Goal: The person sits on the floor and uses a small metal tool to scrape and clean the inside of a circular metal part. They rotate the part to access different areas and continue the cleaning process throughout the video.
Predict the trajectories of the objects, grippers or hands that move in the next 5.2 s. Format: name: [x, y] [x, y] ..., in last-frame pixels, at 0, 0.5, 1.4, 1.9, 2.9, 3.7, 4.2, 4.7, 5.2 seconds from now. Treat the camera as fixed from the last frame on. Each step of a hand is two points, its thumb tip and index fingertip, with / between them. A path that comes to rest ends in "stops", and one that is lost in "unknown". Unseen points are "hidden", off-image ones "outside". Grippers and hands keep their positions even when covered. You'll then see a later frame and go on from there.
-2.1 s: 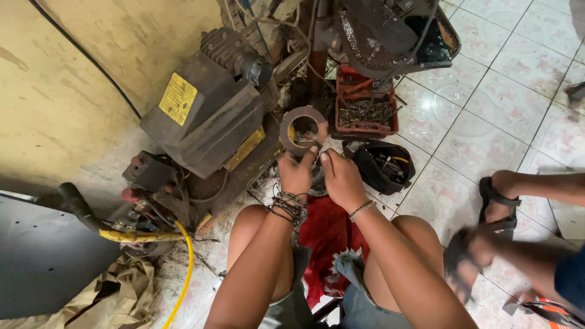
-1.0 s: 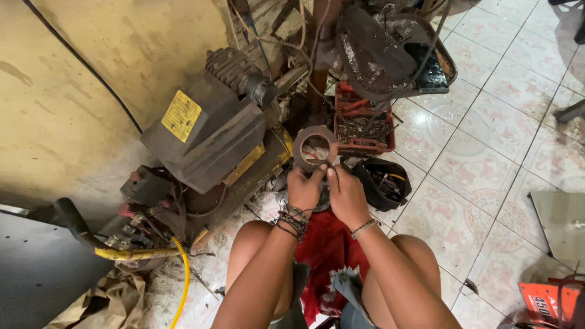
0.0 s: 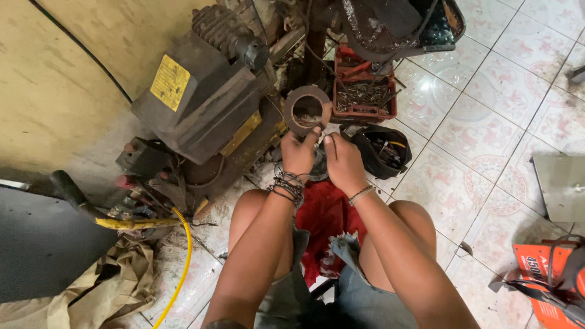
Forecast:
flat brown metal ring: [307, 110] [312, 113] [308, 110] [310, 112] [309, 111] [287, 104] [294, 104] [307, 108] [316, 96]
thin metal scraping tool: [324, 138] [328, 134] [324, 135] [326, 135] [324, 134] [335, 127] [320, 124] [319, 119] [348, 100]
left hand: [317, 125]/[319, 126] [319, 135]/[319, 133] [316, 130]/[317, 130] [318, 128]/[321, 129] [317, 129]/[318, 128] [299, 121]/[300, 125] [303, 122]/[307, 123] [309, 126]/[316, 127] [323, 113]/[326, 120]
right hand: [326, 138]/[327, 150] [328, 137]/[328, 150] [328, 136]/[326, 150] [328, 135]/[325, 149] [327, 136]/[324, 149] [343, 138]/[338, 131] [334, 140]/[326, 124] [338, 138]/[326, 120] [364, 127]/[356, 101]

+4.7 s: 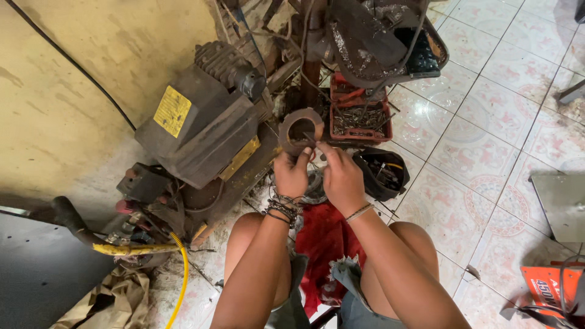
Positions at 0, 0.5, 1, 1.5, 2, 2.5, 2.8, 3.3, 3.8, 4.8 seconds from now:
flat brown metal ring: [302, 132] [310, 120] [323, 133] [319, 132] [322, 133] [322, 135] [327, 139] [323, 135] stops
thin metal scraping tool: [313, 142] [339, 124] [349, 144] [340, 149] [337, 149] stops
left hand: [304, 149]/[311, 150] [317, 136]/[321, 142] [329, 155]/[331, 159] [327, 147]/[330, 153] [327, 151]/[330, 152] [327, 152]/[330, 151] [331, 159]/[332, 155] [328, 154]/[329, 155] stops
right hand: [332, 160]/[320, 143] [355, 148]/[347, 125] [361, 165]/[356, 147] [354, 173]/[346, 156] [350, 172]/[341, 153] stops

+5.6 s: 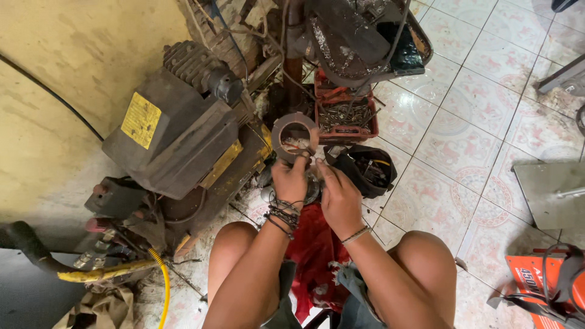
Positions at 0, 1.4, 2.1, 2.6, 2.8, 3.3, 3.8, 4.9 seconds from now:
flat brown metal ring: [295, 137] [299, 137] [303, 140] [305, 138] [303, 139] [288, 131] [298, 129] [313, 142]
thin metal scraping tool: [313, 159] [316, 157] [317, 155] [319, 154] [317, 154] [327, 152] [321, 152] [320, 152]
left hand: [305, 155]/[308, 154] [307, 157]/[308, 155] [310, 159]/[311, 157] [313, 156]/[313, 156] [310, 159]/[312, 160] [296, 148]/[302, 148] [304, 149]/[308, 152] [316, 162]/[319, 166]
right hand: [327, 179]/[318, 160] [330, 180]/[320, 159] [332, 180]/[321, 159] [332, 177]/[322, 158] [331, 178]/[321, 159] [342, 176]/[334, 155] [337, 177]/[326, 155] [335, 176]/[324, 155]

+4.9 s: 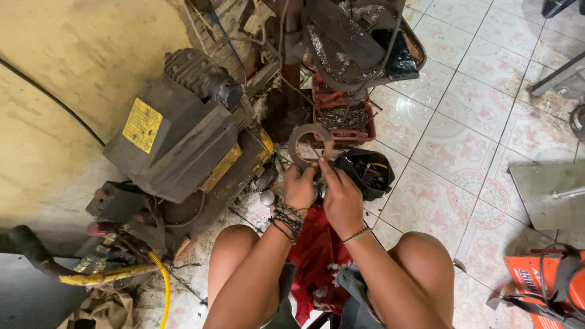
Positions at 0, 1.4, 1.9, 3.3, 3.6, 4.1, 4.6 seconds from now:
flat brown metal ring: [310, 146] [293, 136] [293, 139] [282, 133] [282, 133] [294, 139] [304, 145]
left hand: [313, 166]/[317, 170] [295, 154]/[300, 158] [300, 157]/[302, 158] [284, 152]/[289, 159] [285, 153]/[291, 158] [302, 155]/[304, 162] [309, 163]/[308, 159]

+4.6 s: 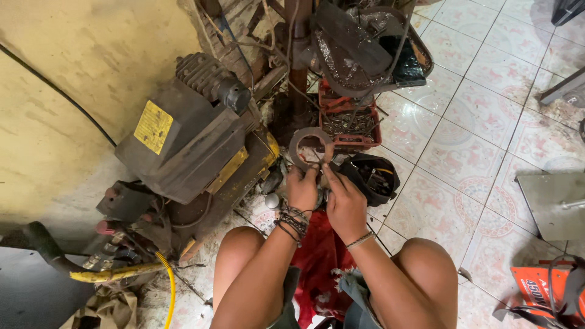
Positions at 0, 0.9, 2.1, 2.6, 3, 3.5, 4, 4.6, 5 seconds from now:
flat brown metal ring: [311, 149] [285, 135] [299, 141] [309, 146] [299, 145] [286, 138] [300, 141] [307, 149] [311, 152]
left hand: [315, 168]/[315, 163] [288, 153]/[295, 159] [301, 160]/[305, 159] [312, 162]/[317, 165] [305, 163]/[307, 169] [288, 158]/[294, 163] [301, 160]/[306, 164] [314, 168]/[312, 170] [313, 169]/[317, 169]

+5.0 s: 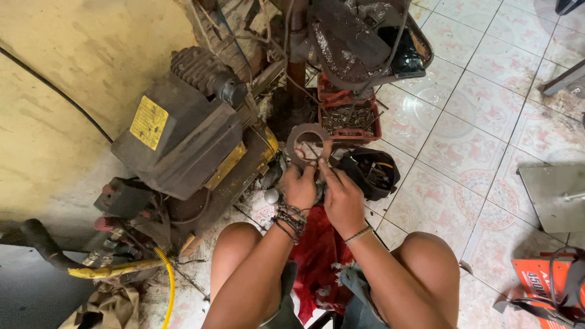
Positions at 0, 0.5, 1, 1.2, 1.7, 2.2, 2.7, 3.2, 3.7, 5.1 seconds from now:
flat brown metal ring: [309, 146] [286, 133] [295, 136] [302, 139] [313, 148] [305, 143] [284, 135] [290, 134] [306, 140] [283, 134]
left hand: [311, 163]/[315, 163] [288, 153]/[295, 159] [296, 156]/[302, 162] [305, 157]/[306, 156] [312, 167]/[317, 170] [307, 161]/[309, 160] [287, 152]/[295, 160] [292, 149]/[297, 159] [308, 158]/[310, 159] [285, 154]/[292, 163]

